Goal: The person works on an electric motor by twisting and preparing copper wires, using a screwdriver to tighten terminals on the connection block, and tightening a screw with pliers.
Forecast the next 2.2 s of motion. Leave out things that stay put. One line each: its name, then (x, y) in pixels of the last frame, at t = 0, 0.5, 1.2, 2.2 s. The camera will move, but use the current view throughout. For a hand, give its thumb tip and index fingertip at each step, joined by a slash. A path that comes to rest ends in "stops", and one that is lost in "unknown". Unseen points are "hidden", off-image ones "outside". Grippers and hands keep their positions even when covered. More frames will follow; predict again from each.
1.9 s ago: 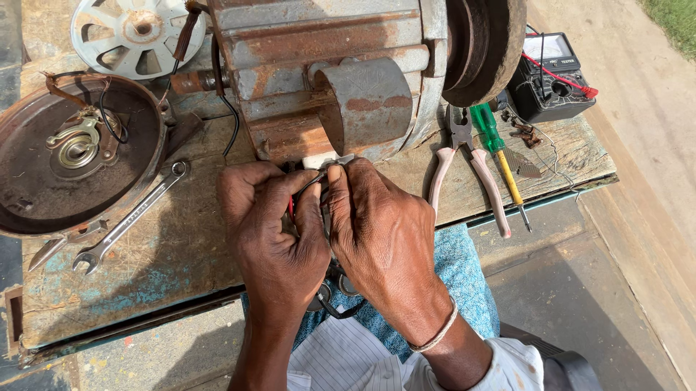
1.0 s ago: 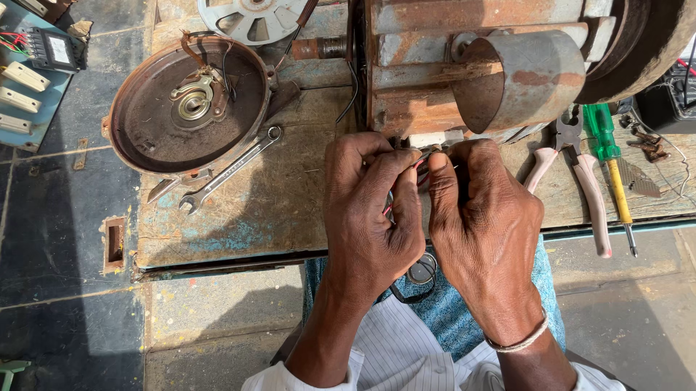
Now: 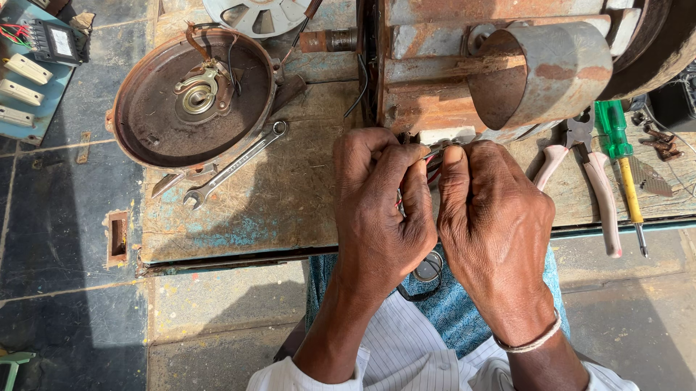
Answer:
right hand: (447, 152)/(456, 175) (448, 151)/(464, 175) (438, 157)/(463, 167) (438, 150)/(450, 162)

